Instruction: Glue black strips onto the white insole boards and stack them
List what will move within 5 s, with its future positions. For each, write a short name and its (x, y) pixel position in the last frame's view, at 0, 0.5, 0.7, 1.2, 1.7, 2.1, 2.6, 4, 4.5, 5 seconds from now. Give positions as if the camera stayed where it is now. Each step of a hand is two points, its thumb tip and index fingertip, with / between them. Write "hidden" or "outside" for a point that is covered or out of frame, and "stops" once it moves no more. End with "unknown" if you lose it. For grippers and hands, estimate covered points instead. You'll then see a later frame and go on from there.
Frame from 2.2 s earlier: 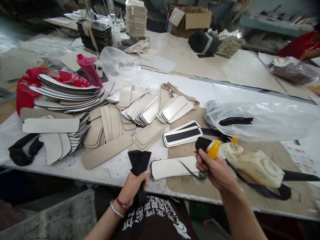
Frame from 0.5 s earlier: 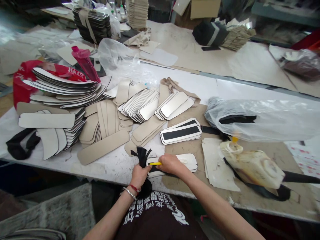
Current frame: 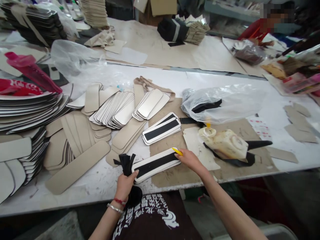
yellow-handled glue brush: (178, 152) (178, 151) (178, 150) (177, 150) (186, 149) (181, 157) (198, 162) (194, 169) (193, 164) (186, 150)
bundle of black strips: (127, 167) (127, 166) (127, 165) (128, 165) (128, 164) (126, 167) (116, 171) (109, 173) (113, 174) (116, 169)
white insole board: (156, 165) (156, 165) (156, 165) (156, 165) (156, 165) (156, 165) (157, 170) (151, 176) (157, 172) (155, 156)
black fabric strip: (156, 165) (156, 164) (155, 163) (156, 163) (157, 163) (156, 164) (159, 167) (154, 173) (160, 170) (158, 156)
left hand: (139, 170)/(136, 175) (139, 170)/(134, 178) (139, 170)/(134, 177) (139, 169)/(135, 176) (138, 169)/(136, 175) (137, 171)/(134, 172) (130, 173)/(128, 167) (122, 175)/(122, 165) (128, 179)/(127, 175) (130, 170)/(131, 174)
right hand: (176, 154)/(178, 156) (175, 153)/(177, 156) (174, 153)/(177, 156) (173, 153)/(177, 156) (182, 149)/(182, 153) (180, 155)/(180, 153) (186, 158)/(190, 159) (183, 164)/(186, 166) (181, 162)/(183, 163) (177, 145)/(181, 149)

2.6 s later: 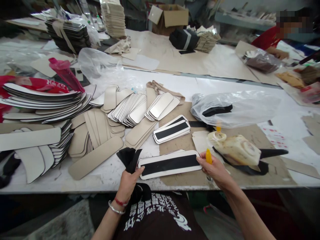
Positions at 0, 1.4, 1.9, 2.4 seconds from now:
yellow-handled glue brush: (209, 162) (205, 168) (203, 165) (196, 151)
white insole board: (170, 164) (165, 168) (169, 167) (167, 152)
black fabric strip: (170, 164) (165, 168) (170, 167) (169, 154)
left hand: (143, 166)/(141, 162) (137, 166)/(135, 158) (142, 171)/(140, 168) (144, 163)/(144, 168)
right hand: (197, 157)/(200, 159) (194, 162)/(196, 165) (191, 162)/(193, 164) (187, 145)/(191, 150)

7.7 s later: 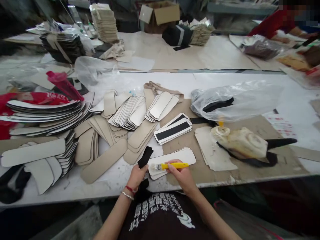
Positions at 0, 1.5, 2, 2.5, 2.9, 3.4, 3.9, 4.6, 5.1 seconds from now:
yellow-handled glue brush: (173, 166) (190, 171) (160, 161) (171, 158) (180, 156) (175, 162) (156, 162) (174, 164) (188, 151)
bundle of black strips: (145, 160) (138, 160) (141, 166) (148, 164) (150, 163) (137, 167) (141, 163) (144, 162) (143, 161)
black fabric strip: hidden hidden (150, 156) (160, 157) (165, 161) (183, 171) (168, 168) (170, 168) (169, 160)
left hand: (149, 165)/(146, 170) (146, 164)/(145, 166) (151, 170)/(153, 173) (158, 168)/(159, 170) (160, 169)/(160, 169) (148, 171)/(146, 172) (149, 166)/(148, 167) stops
right hand: (169, 164)/(168, 164) (184, 167)/(180, 167) (148, 163)/(154, 166) unknown

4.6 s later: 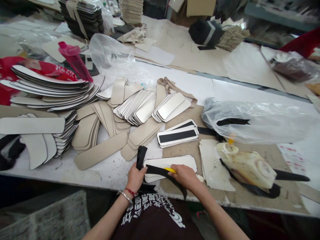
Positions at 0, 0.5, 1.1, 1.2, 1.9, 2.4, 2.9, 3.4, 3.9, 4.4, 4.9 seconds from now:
yellow-handled glue brush: (172, 171) (189, 161) (188, 158) (187, 158) (201, 162) (196, 165) (207, 170) (218, 177) (213, 175) (216, 177) (210, 183)
bundle of black strips: (141, 160) (141, 159) (141, 159) (140, 160) (140, 160) (142, 160) (142, 161) (135, 162) (135, 160) (134, 161) (137, 163)
white insole board: (170, 165) (170, 165) (170, 165) (170, 165) (170, 165) (170, 165) (172, 169) (173, 170) (170, 171) (174, 173) (176, 175)
black fabric strip: (166, 174) (168, 165) (167, 165) (166, 165) (168, 165) (168, 165) (171, 169) (173, 169) (169, 170) (174, 172) (175, 174)
left hand: (146, 167)/(144, 166) (148, 166)/(144, 167) (149, 167)/(144, 167) (149, 167)/(144, 167) (148, 167)/(143, 167) (148, 167)/(143, 164) (148, 169)/(144, 163) (144, 168)/(142, 162) (148, 168)/(140, 155) (148, 169)/(146, 164) (145, 169)/(149, 171)
right hand: (171, 173)/(173, 173) (187, 161)/(189, 163) (184, 159)/(187, 160) (184, 159)/(187, 160) (197, 159)/(196, 162) (194, 164)/(196, 162) (197, 165)/(201, 168) (204, 168)/(207, 169) (200, 169)/(201, 171) (203, 171)/(201, 169) (203, 171)/(204, 175)

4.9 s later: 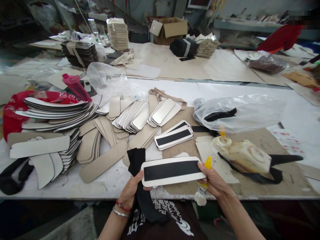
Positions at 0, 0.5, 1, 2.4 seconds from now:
yellow-handled glue brush: (206, 173) (207, 167) (202, 141) (190, 168)
bundle of black strips: (137, 165) (138, 159) (149, 142) (143, 166)
white insole board: (173, 171) (171, 164) (174, 138) (173, 138)
black fabric strip: (173, 171) (171, 165) (173, 138) (173, 138)
left hand: (144, 169)/(149, 171) (149, 165)/(146, 166) (160, 142)/(155, 147) (148, 176)/(146, 179)
right hand: (198, 163)/(200, 168) (202, 157)/(201, 164) (196, 132)/(196, 137) (184, 166)/(184, 166)

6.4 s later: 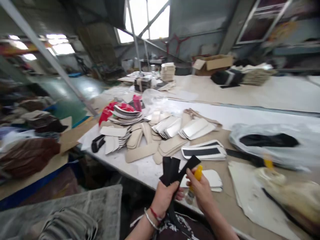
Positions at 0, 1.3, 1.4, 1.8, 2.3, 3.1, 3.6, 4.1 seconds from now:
yellow-handled glue brush: (195, 181) (184, 174) (183, 173) (211, 179) (215, 173) (214, 172) (225, 175) (229, 176)
bundle of black strips: (170, 175) (168, 170) stops
white insole board: (204, 179) (204, 179) (204, 179) (204, 179) (204, 179) (204, 179) (204, 179) (198, 175)
black fabric strip: (184, 171) (189, 182) (189, 182) (193, 180) (193, 177) (194, 177) (194, 177) (198, 178)
left hand: (183, 182)/(182, 182) (176, 175)/(173, 177) (176, 176)/(173, 177) (175, 176)/(173, 177) (175, 175)/(173, 183) (175, 175)/(173, 182) (176, 175)/(173, 181) (175, 175)/(172, 176)
right hand: (188, 171)/(191, 174) (184, 175)/(185, 175) (183, 175)/(184, 175) (208, 180)/(210, 181) (211, 173)/(214, 175) (212, 173)/(217, 175) (219, 173)/(222, 176) (220, 173)/(224, 180)

